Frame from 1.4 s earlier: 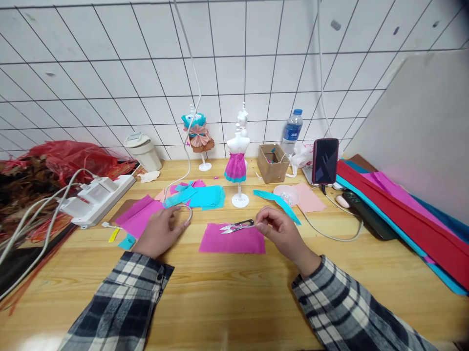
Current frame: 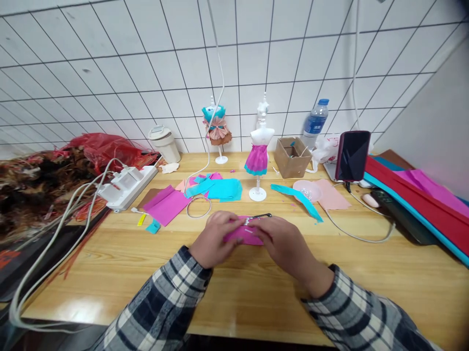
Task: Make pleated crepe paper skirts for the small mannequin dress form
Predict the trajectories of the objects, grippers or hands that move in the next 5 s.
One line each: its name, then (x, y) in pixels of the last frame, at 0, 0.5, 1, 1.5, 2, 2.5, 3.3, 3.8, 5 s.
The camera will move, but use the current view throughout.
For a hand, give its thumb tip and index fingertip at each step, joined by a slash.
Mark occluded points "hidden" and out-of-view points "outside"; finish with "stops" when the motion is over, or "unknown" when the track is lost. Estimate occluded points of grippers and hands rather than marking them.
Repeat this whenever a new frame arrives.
white tape strip: hidden (218, 235) (215, 235) (216, 235) (218, 235) (217, 237) (221, 237) (222, 237) (232, 238)
left hand: (238, 233)/(243, 225) (225, 232)/(227, 232) (221, 231)/(226, 232) (220, 232)/(225, 232) (223, 237)/(225, 232) (222, 237)/(224, 232) (220, 237)/(223, 230) (218, 236)/(223, 229) (230, 237)/(230, 236)
right hand: (255, 232)/(248, 228) (229, 236)/(229, 234) (229, 238)/(227, 236) (230, 239)/(228, 237) (230, 239)/(230, 239) (229, 240)/(227, 238) (242, 240)/(242, 238) (242, 241)/(242, 238) (249, 239)/(245, 236)

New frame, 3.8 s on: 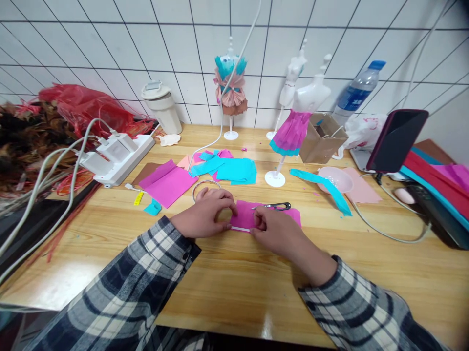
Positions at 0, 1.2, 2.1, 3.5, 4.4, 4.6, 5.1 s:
thin white tape roll: (207, 192) (207, 192) (207, 192) (251, 199) (262, 198) stops
white tape strip: (241, 229) (253, 230) (251, 230) (274, 236) stops
left hand: (231, 224)/(236, 217) (244, 226)/(243, 224) (242, 225)/(242, 222) (237, 208)/(241, 203) (258, 222)/(270, 218) (259, 223)/(271, 218) (261, 223)/(270, 214)
right hand: (257, 231)/(258, 227) (267, 229)/(262, 226) (264, 229)/(268, 227) (282, 211)/(284, 185) (277, 217)/(285, 208) (276, 216)/(281, 212) (278, 212)/(281, 210)

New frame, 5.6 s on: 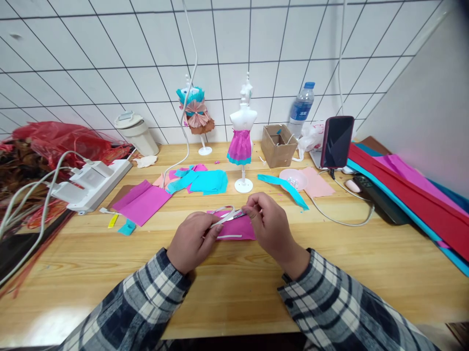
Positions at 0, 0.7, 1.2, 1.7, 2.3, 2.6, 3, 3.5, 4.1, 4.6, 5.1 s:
thin white tape roll: (221, 214) (209, 214) (215, 219) (166, 198) (165, 202) stops
black thread snips: (234, 214) (243, 210) stops
left hand: (219, 226)/(222, 225) (217, 228)/(218, 228) (221, 231)/(223, 234) (185, 213)/(172, 208) (241, 229)/(245, 230) (237, 234)/(241, 233) (238, 233)/(242, 232) (239, 234)/(241, 232) stops
right hand: (245, 206)/(248, 212) (227, 227)/(221, 224) (230, 230)/(224, 232) (253, 227)/(245, 230) (253, 225)/(250, 226) (252, 229)/(249, 229) (251, 230)/(247, 229) (252, 231)/(248, 229) (251, 230)/(249, 228) (251, 230)/(249, 228) (250, 230)/(249, 222)

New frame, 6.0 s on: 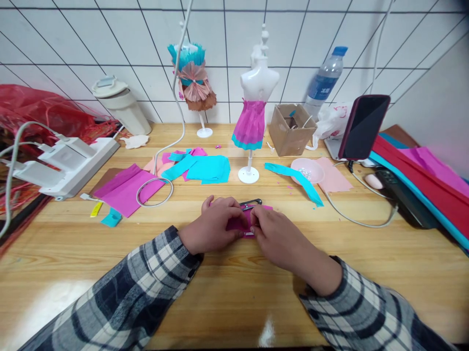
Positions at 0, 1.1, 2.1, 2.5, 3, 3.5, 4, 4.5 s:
right hand: (256, 226)/(253, 227) (256, 227)/(253, 225) (273, 228)/(271, 222) (263, 231)/(266, 226) (265, 228)/(270, 225) (268, 229)/(269, 225) stops

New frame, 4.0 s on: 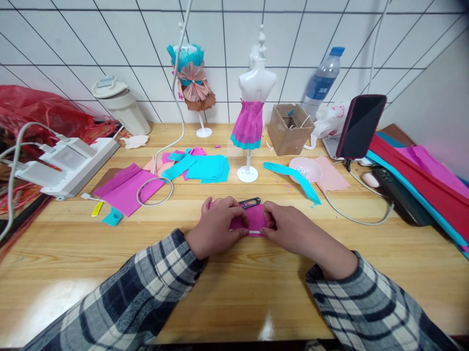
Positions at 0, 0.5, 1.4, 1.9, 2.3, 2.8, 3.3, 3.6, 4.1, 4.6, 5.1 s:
magenta crepe paper sheet: (251, 219) (251, 219) (251, 219) (251, 219) (251, 219) (251, 219) (251, 219) (251, 219) (242, 215) (297, 249) (256, 213)
black thread snips: (247, 203) (247, 203) (247, 203) (247, 203) (247, 203) (247, 203) (249, 200) (277, 188) (277, 184) stops
white tape strip: hidden hidden (200, 230) (200, 230) (200, 230) (200, 230) (200, 230) (200, 230) (229, 226) (283, 274) (241, 234)
white tape strip: (254, 232) (253, 232) (262, 229) (260, 229) (260, 228) (264, 230) (264, 230) (264, 230) (260, 230) (315, 263) (284, 223)
left hand: (245, 231)/(246, 224) (247, 234)/(250, 226) (255, 250)/(264, 237) (257, 245)/(266, 236) (257, 245)/(270, 234) (256, 246)/(271, 234) (257, 249)/(271, 235) (255, 252)/(274, 239) (217, 207)/(212, 186) (241, 232)/(255, 203) (237, 221)/(246, 207)
right hand: (267, 228)/(267, 223) (266, 229)/(266, 222) (275, 228)/(270, 221) (275, 228)/(271, 218) (274, 226)/(271, 213) (277, 228)/(276, 213) (265, 204)/(253, 200) (271, 202)/(266, 195) (266, 210)/(266, 209) (311, 227)/(302, 220) (281, 188)/(280, 175)

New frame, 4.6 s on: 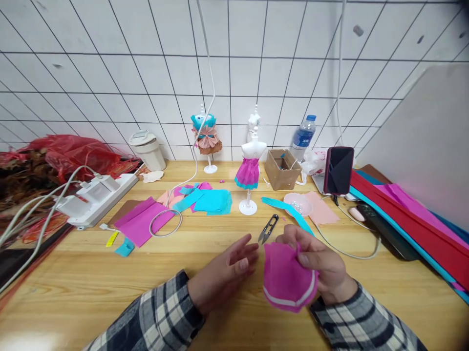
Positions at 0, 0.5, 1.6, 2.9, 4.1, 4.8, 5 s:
magenta crepe paper sheet: (289, 277) (257, 245) (254, 256) (257, 240) (249, 238) (222, 213) (220, 212)
white tape strip: (278, 299) (245, 266) hidden hidden hidden hidden hidden
white tape strip: (307, 292) (282, 255) (254, 273) hidden hidden (258, 227) (286, 245)
left hand: (245, 262)/(256, 236) (242, 252)/(249, 240) (254, 267)/(244, 280) (249, 259)/(250, 266) (245, 258)/(250, 261) (197, 231)/(197, 232) (188, 229)/(190, 229)
right hand: (298, 258)/(294, 252) (277, 223)/(276, 211) (255, 243)/(253, 219) (252, 257)/(248, 257) (251, 254)/(250, 259) (277, 224)/(280, 227) (289, 221)/(292, 225)

